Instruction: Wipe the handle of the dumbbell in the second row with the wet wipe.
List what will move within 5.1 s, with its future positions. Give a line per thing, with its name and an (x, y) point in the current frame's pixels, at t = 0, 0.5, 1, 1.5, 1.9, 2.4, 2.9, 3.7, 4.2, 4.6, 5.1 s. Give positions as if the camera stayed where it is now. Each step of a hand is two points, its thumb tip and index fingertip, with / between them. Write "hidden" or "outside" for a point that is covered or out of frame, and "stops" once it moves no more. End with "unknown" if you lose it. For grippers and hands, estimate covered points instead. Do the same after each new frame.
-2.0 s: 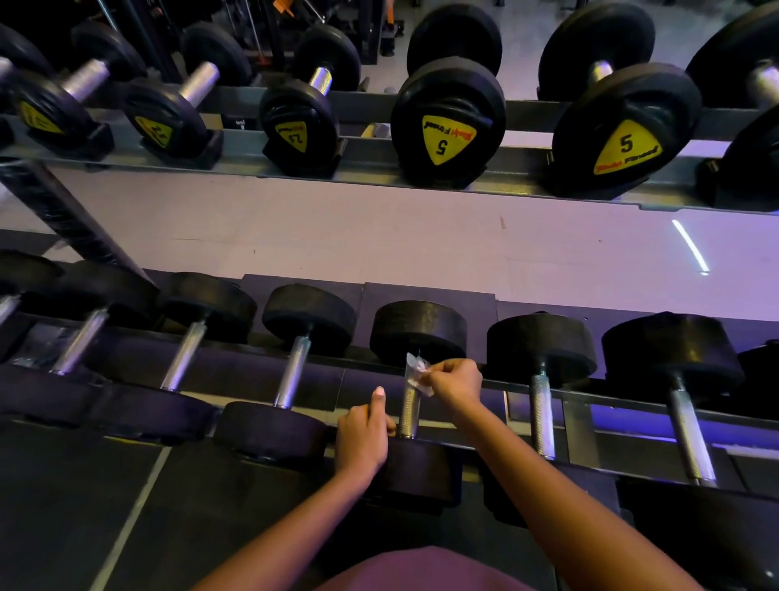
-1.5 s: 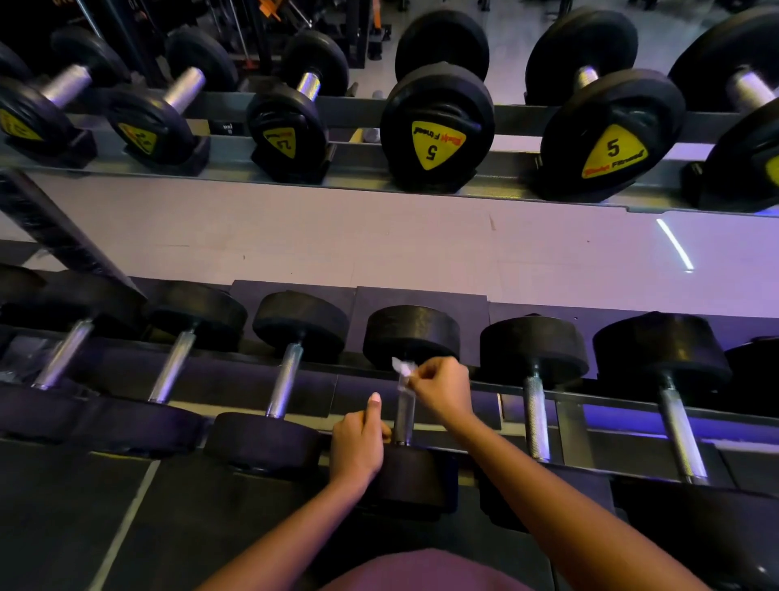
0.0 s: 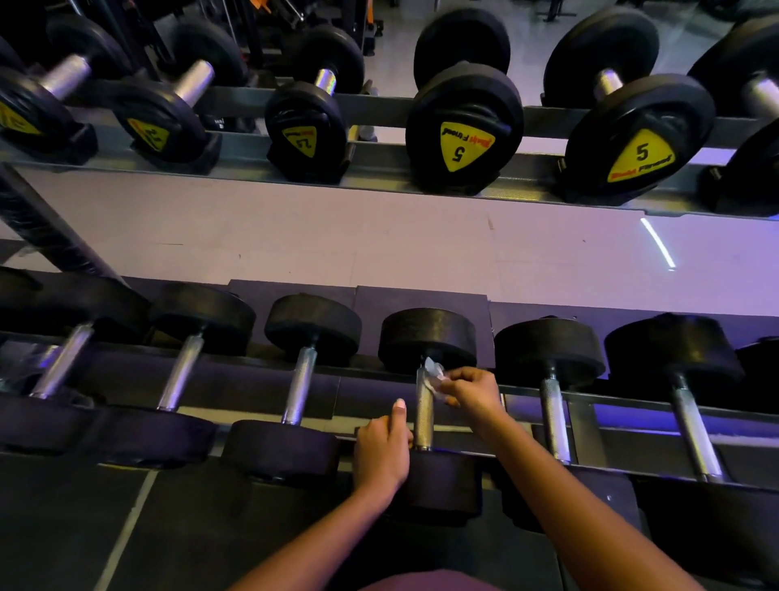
white wet wipe: (435, 378) (433, 425) (507, 404) (570, 442) (561, 387) (563, 431) (563, 408) (562, 410) (561, 383) (563, 442) (560, 393)
left hand: (394, 399)/(412, 438) (411, 403)/(413, 435) (511, 399)/(502, 412) (572, 432)/(563, 460) (573, 429)/(571, 472) (566, 442)/(569, 473) (569, 443)/(573, 474) stops
right hand: (431, 386)/(438, 384) (435, 447)/(441, 441) (505, 412)/(519, 414) (584, 448)/(586, 453) (565, 389)/(568, 394) (566, 444)/(576, 445) (559, 416)/(572, 418) (560, 424)/(573, 423) (562, 386)/(571, 388) (567, 459)/(578, 457) (560, 402)/(572, 402)

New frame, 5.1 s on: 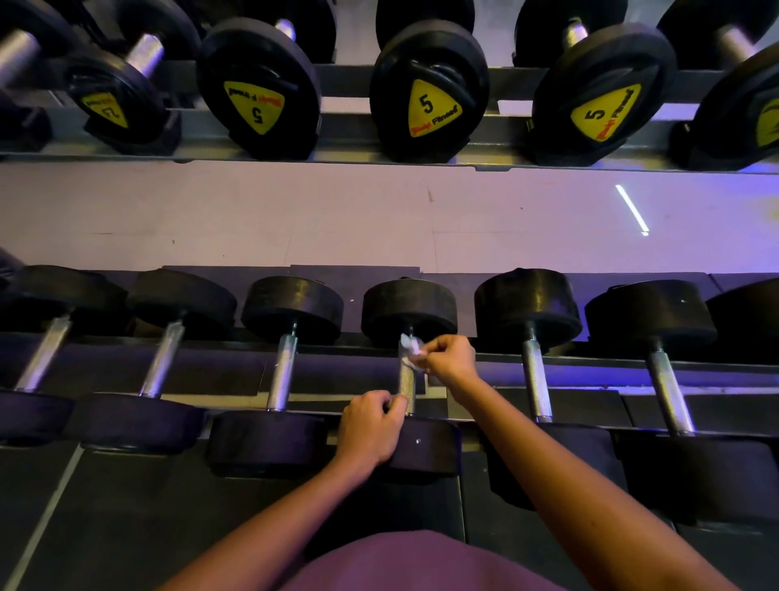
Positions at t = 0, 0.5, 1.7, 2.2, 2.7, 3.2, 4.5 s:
white wet wipe: (410, 350) (393, 348) (403, 375) (413, 372) (409, 338) (405, 344) (408, 385)
right hand: (411, 359)/(419, 358) (399, 353)/(399, 350) (400, 375)/(412, 383) (410, 386)/(421, 384) (408, 341)/(415, 342) (407, 345)/(412, 351) (408, 392)/(420, 398)

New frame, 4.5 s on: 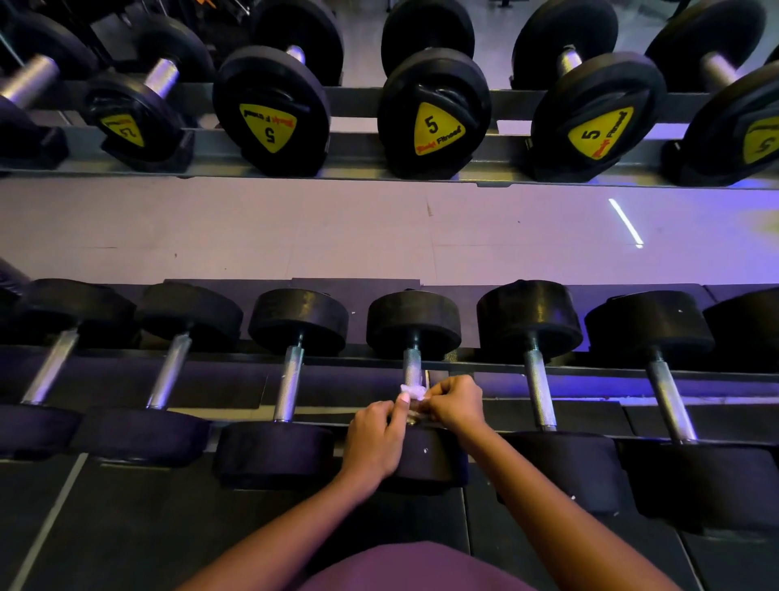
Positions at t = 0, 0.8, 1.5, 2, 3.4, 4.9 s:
white wet wipe: (414, 395) (431, 368) (422, 364) (427, 371) (547, 394) (542, 379)
left hand: (404, 393)/(402, 431) (405, 392)/(401, 430) (410, 394)/(399, 431) (415, 392)/(399, 429) (554, 398)/(545, 432) (553, 387)/(545, 425)
right hand: (413, 403)/(426, 408) (429, 379)/(435, 382) (418, 365)/(424, 369) (425, 365)/(429, 375) (553, 395)/(554, 392) (549, 382)/(550, 384)

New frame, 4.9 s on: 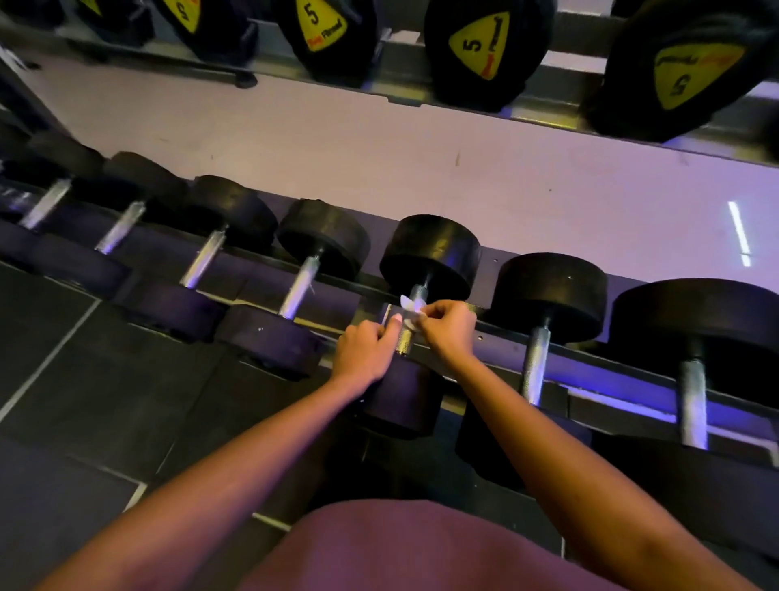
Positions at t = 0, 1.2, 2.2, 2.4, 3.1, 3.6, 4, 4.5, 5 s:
white wet wipe: (411, 311) (407, 332) (415, 291) (415, 292) (393, 304) (410, 282) (405, 334) (416, 303) (415, 284)
right hand: (418, 316)/(417, 318) (406, 341)/(410, 348) (418, 294)/(421, 298) (420, 298)/(421, 300) (402, 311)/(405, 311) (416, 286)/(417, 290) (401, 347)/(409, 345) (411, 315)/(421, 314) (416, 290)/(419, 291)

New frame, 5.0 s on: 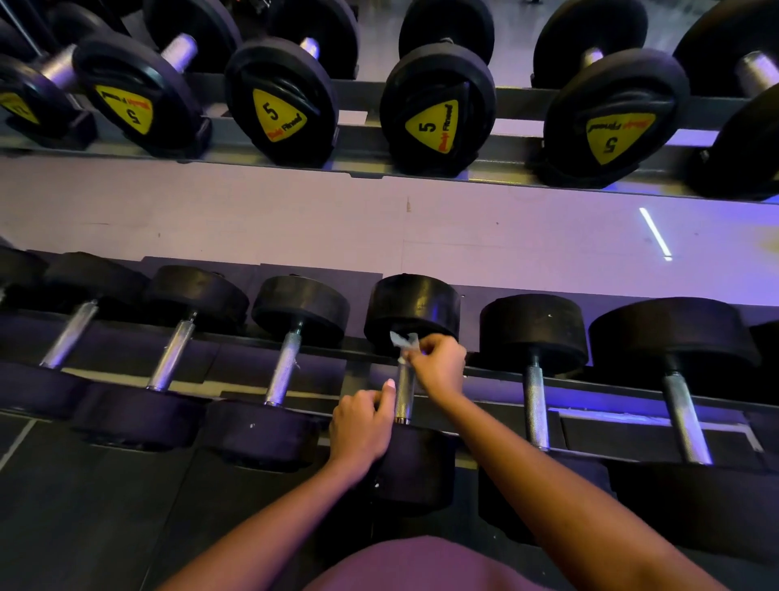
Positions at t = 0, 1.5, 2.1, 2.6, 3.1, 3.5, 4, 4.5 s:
white wet wipe: (405, 345) (409, 402) (415, 341) (403, 386) (404, 402) (421, 349) (415, 387) (398, 388)
right hand: (407, 351)/(411, 351) (412, 423)/(421, 418) (414, 342)/(419, 349) (403, 402)/(418, 404) (401, 409)/(413, 408) (418, 360)/(422, 358) (414, 398)/(422, 397) (400, 399)/(413, 403)

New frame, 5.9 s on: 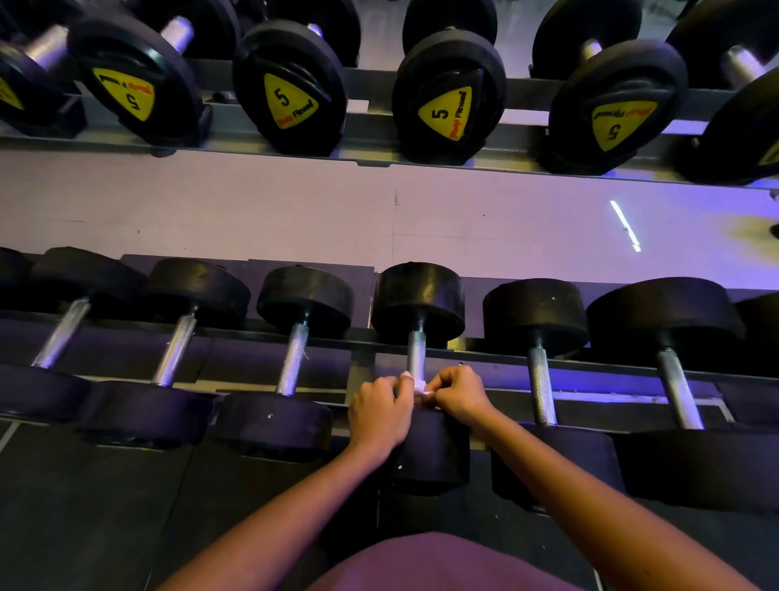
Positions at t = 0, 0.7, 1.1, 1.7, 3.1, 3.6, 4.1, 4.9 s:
white wet wipe: (420, 386) (487, 346) (569, 393) (545, 368) (544, 373) (544, 400) (548, 357) (548, 377)
left hand: (404, 369)/(403, 389) (474, 352)/(465, 374) (564, 399)/(556, 421) (561, 398)/(553, 424) (562, 397)/(552, 428) (567, 399)/(552, 424) (563, 397)/(552, 426) (559, 396)/(555, 431)
right hand: (418, 401)/(428, 399) (483, 361)/(494, 360) (577, 402)/(581, 403) (552, 375)/(554, 375) (552, 378)/(554, 376) (554, 411)/(560, 411) (545, 367)/(555, 367) (548, 389)/(560, 388)

